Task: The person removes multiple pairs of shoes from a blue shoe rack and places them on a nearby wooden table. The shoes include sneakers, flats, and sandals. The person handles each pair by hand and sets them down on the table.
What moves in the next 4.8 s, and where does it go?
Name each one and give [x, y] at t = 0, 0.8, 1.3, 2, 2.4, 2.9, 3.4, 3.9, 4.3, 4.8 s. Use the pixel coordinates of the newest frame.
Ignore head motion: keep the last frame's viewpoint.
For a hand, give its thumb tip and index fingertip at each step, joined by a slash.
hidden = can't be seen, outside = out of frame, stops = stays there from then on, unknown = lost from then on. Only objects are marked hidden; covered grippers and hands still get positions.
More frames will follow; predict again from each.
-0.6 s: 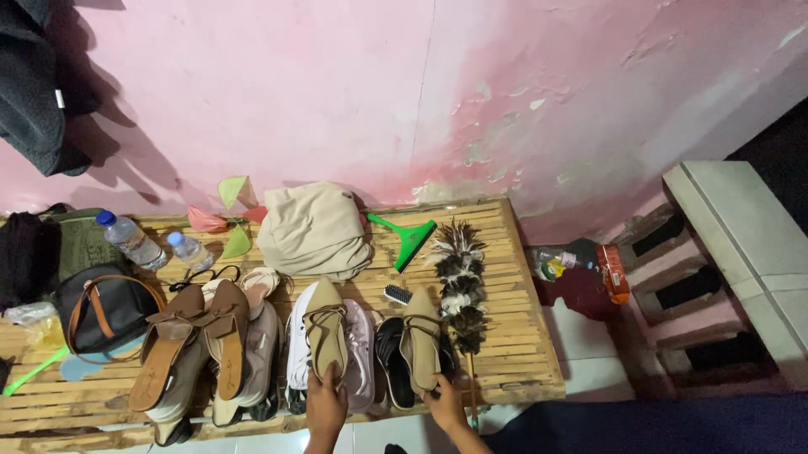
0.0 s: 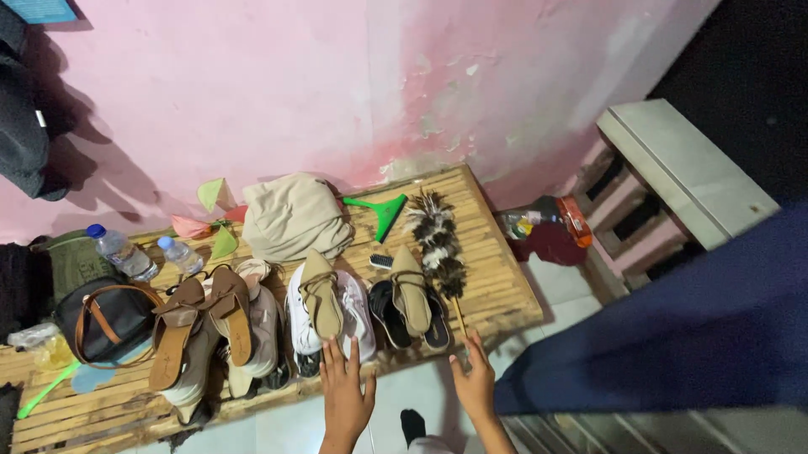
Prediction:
left hand: [372, 374]/[352, 337] outside/[534, 442] outside outside outside outside/[690, 437] outside outside outside outside
right hand: [453, 356]/[465, 336] outside outside outside outside outside outside outside outside outside

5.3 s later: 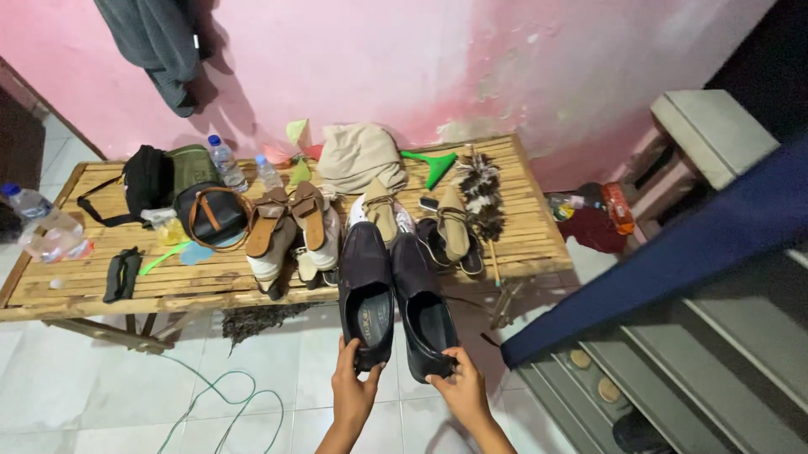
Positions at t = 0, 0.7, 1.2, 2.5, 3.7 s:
black leather loafer: [366, 294] [351, 213] [347, 222] stops
black leather loafer: [423, 305] [424, 215] stops
left hand: [381, 363]/[356, 338] [372, 259]/[348, 239] [366, 257]/[345, 235] [390, 293]/[380, 260] [424, 248]/[408, 223]
right hand: [430, 377]/[442, 353] [433, 265]/[443, 248] [432, 253]/[441, 236] [450, 320]/[470, 295] [480, 230]/[477, 221]

